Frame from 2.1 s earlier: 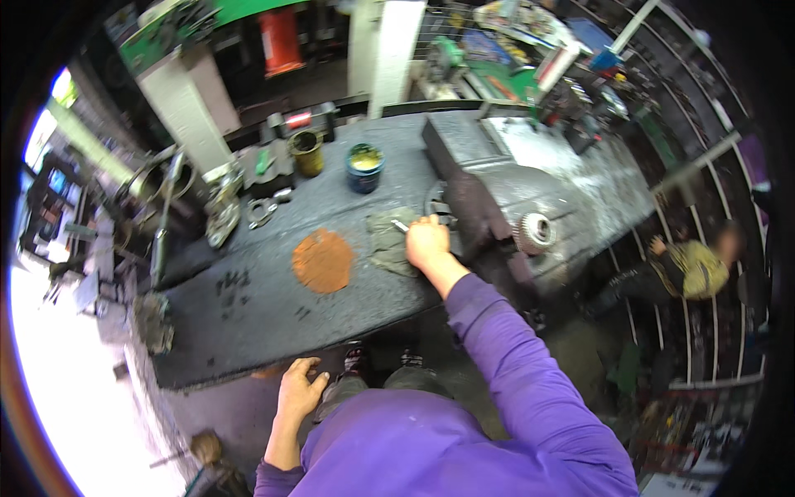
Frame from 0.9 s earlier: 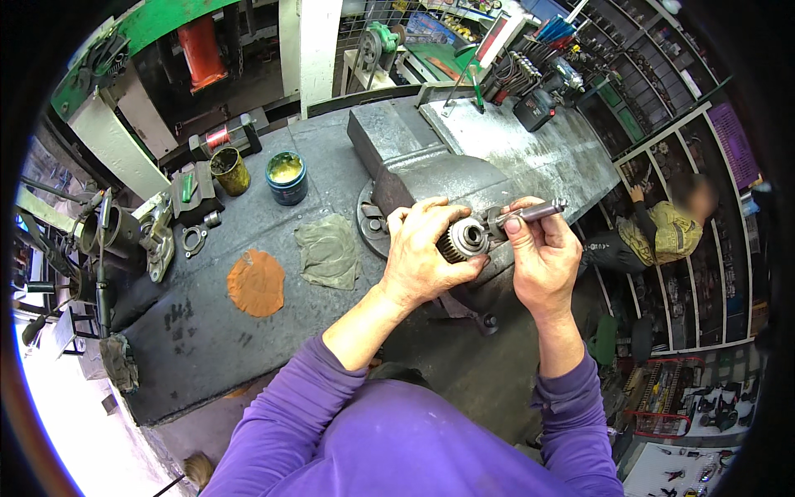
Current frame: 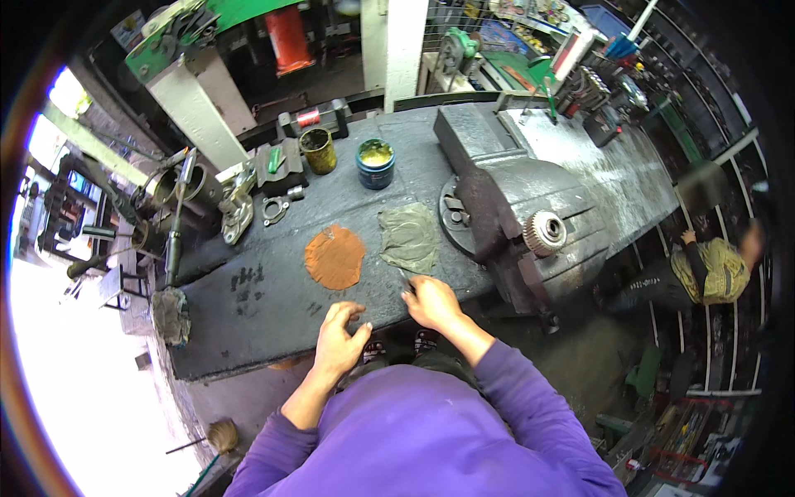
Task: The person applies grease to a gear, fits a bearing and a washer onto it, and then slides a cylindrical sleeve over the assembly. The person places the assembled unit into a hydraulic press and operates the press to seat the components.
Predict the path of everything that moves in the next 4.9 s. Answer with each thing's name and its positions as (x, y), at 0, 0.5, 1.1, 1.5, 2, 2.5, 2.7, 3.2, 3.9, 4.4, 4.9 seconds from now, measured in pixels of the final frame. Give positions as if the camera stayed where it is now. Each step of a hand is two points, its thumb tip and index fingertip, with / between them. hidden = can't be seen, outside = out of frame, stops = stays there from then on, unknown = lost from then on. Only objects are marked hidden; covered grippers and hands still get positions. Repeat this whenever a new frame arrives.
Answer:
small steel pinion shaft: (407, 280) (398, 247) stops
steel vise handle: (544, 321) (544, 321) (544, 321) (544, 321) (544, 321) (544, 321) (532, 332) (508, 323) (521, 319) stops
left hand: (369, 325)/(363, 307) (494, 255)/(492, 235) (518, 221)/(507, 222) (525, 230)/(514, 223) (525, 222)/(515, 223) (460, 275)/(451, 255) (460, 285)/(456, 265) (368, 375)/(356, 371) (356, 432)/(350, 433) (327, 453)/(327, 455) (366, 482)/(364, 481)
right hand: (406, 292)/(414, 282) (473, 354)/(475, 347) (553, 224)/(549, 223) (547, 230)/(549, 230) (539, 222)/(541, 224) (575, 305)/(567, 313) (515, 331)/(503, 337) (476, 338)/(480, 324) (508, 374)/(509, 372) (459, 366)/(460, 359) (420, 377)/(419, 369)

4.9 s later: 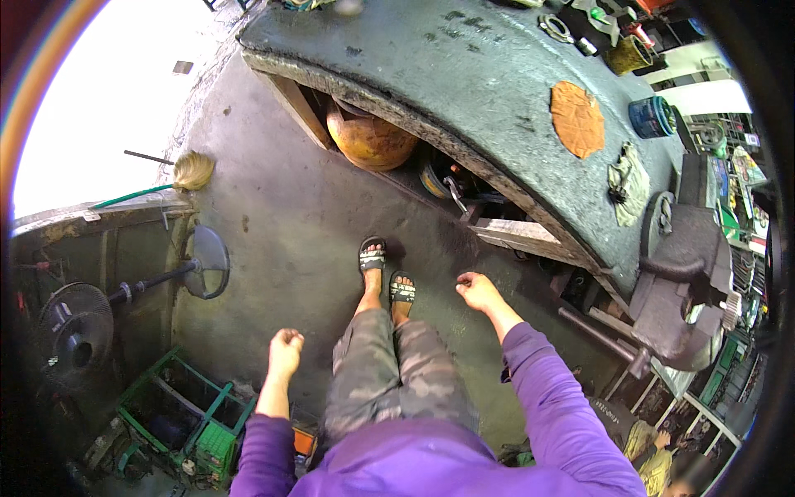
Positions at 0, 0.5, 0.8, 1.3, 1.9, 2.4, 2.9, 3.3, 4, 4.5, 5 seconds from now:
long dark steel sleeve: hidden hidden hidden hidden (468, 150) (624, 362) hidden (762, 342) (756, 323) stops
left hand: (298, 338)/(295, 334) (334, 279)/(322, 261) (340, 169)/(330, 151) (358, 214)/(357, 194) (311, 275)/(304, 259) (562, 352)/(585, 294) (750, 328)/(762, 289) (729, 323)/(749, 276) (711, 317)/(734, 264) (689, 321)/(722, 257) (696, 330)/(725, 286)
right hand: (458, 289)/(461, 281) (428, 285)/(432, 280) (450, 249)/(453, 247) (473, 157)/(484, 156) (487, 151)/(482, 155) (596, 340)/(585, 301) (542, 386)/(547, 379) (547, 368)/(547, 364) (543, 354)/(542, 351) (534, 364)/(529, 364) (518, 377)/(512, 377)

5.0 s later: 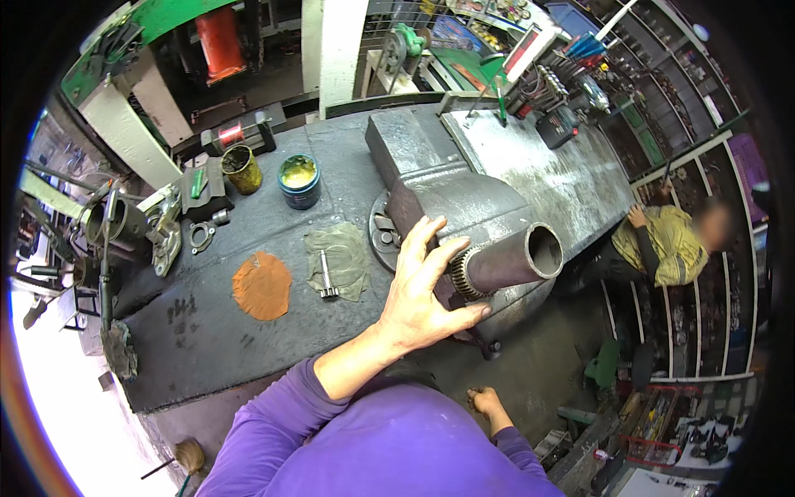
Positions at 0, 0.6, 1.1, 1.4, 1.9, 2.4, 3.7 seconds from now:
toothed steel gear: (467, 273) (464, 275) (462, 273) (453, 274) (445, 277) (445, 276) (450, 270)
left hand: (475, 309)/(462, 241) (479, 303)/(477, 248) (471, 304)/(470, 248) (462, 324)/(442, 228) (457, 323)/(406, 238) (464, 306)/(408, 264) (467, 275)/(428, 246)
right hand: (467, 391)/(466, 392) (451, 406)/(452, 408) (453, 387)/(453, 389) (445, 394)/(445, 396) (450, 355)/(451, 356) (429, 331)/(422, 345) (466, 311)/(464, 314)

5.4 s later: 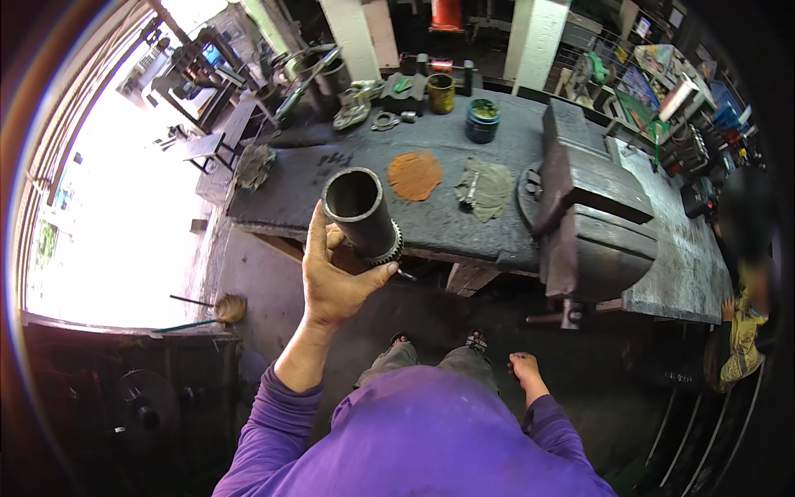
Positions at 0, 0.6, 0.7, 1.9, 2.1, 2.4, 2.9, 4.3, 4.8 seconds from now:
toothed steel gear: (381, 245) (296, 303) (297, 306) (332, 343) (328, 337) (326, 333) (309, 327) (516, 136) (581, 109)
long dark steel sleeve: (361, 214) (277, 292) (277, 297) (337, 362) (330, 356) (326, 353) (298, 343) (509, 112) (641, 68)
short steel ring spacer: hidden hidden hidden (426, 252) (426, 252) (433, 249) (412, 309) (581, 123) (582, 131)
left hand: (394, 266)/(328, 196) (308, 315)/(251, 276) (307, 318)/(251, 281) (344, 353)/(304, 343) (334, 349)/(302, 338) (342, 347)/(296, 332) (324, 343)/(274, 318) (524, 156)/(482, 90) (587, 129)/(563, 73)
right hand: (509, 355)/(509, 357) (452, 331)/(458, 324) (452, 330)/(459, 324) (437, 241)/(438, 236) (436, 248)/(438, 240) (437, 248)/(442, 246) (419, 302)/(423, 299) (596, 116)/(582, 92) (631, 69)/(636, 59)

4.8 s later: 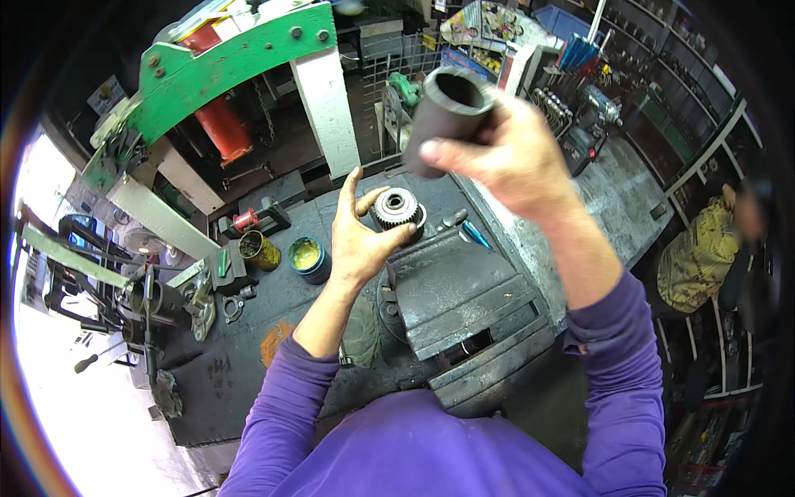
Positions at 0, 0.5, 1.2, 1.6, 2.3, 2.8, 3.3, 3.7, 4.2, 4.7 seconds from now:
toothed steel gear: (395, 207) (402, 215) (404, 217) stops
long dark steel sleeve: (445, 122) (571, 226) (557, 238) (553, 235) (423, 174) (406, 184) (411, 185) (409, 185) (409, 185) (398, 153)
left hand: (413, 231)/(355, 171) (412, 234)/(372, 179) (417, 242)/(381, 178) (418, 241)/(383, 178) (422, 239)/(387, 179) (423, 238)/(387, 179) (422, 238)/(387, 179) (414, 242)/(391, 188) (406, 234)/(390, 200) (413, 166)/(398, 140)
right hand: (426, 158)/(430, 117) (550, 250)/(574, 213) (543, 267)/(569, 228) (540, 262)/(566, 226) (429, 194)/(431, 165) (411, 205)/(413, 174) (413, 215)/(417, 190) (472, 209)/(470, 171) (488, 268)/(497, 253) (474, 269)/(492, 249)

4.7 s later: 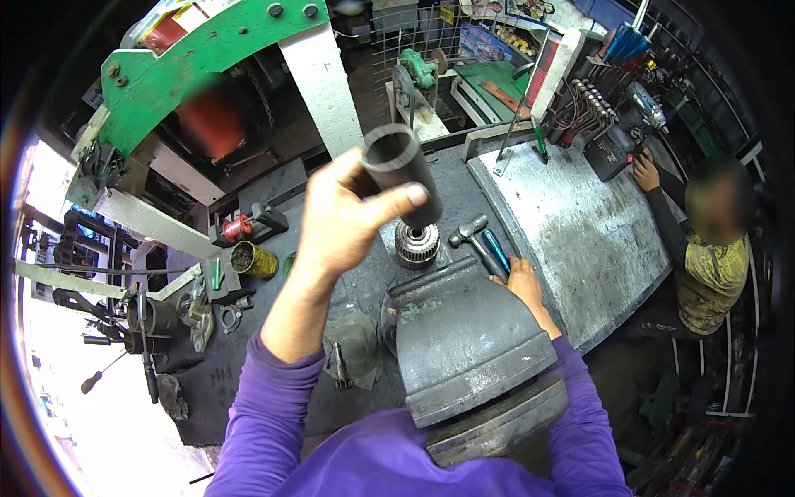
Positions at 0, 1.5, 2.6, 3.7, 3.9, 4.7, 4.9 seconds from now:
long dark steel sleeve: (402, 175) (410, 216) (429, 206) (424, 200) (427, 200) (425, 197) (422, 195)
left hand: (422, 196)/(403, 154) (425, 255)/(415, 220) (431, 253)/(419, 212) (429, 249)/(416, 206) (434, 259)/(405, 196) (421, 265)/(419, 225) (422, 264)/(420, 225)
right hand: (491, 280)/(512, 258) (492, 286)/(512, 260) (571, 390)/(585, 366) (537, 413)/(550, 405) (536, 414)/(547, 409) (530, 415)/(538, 413) (521, 423)/(529, 422)

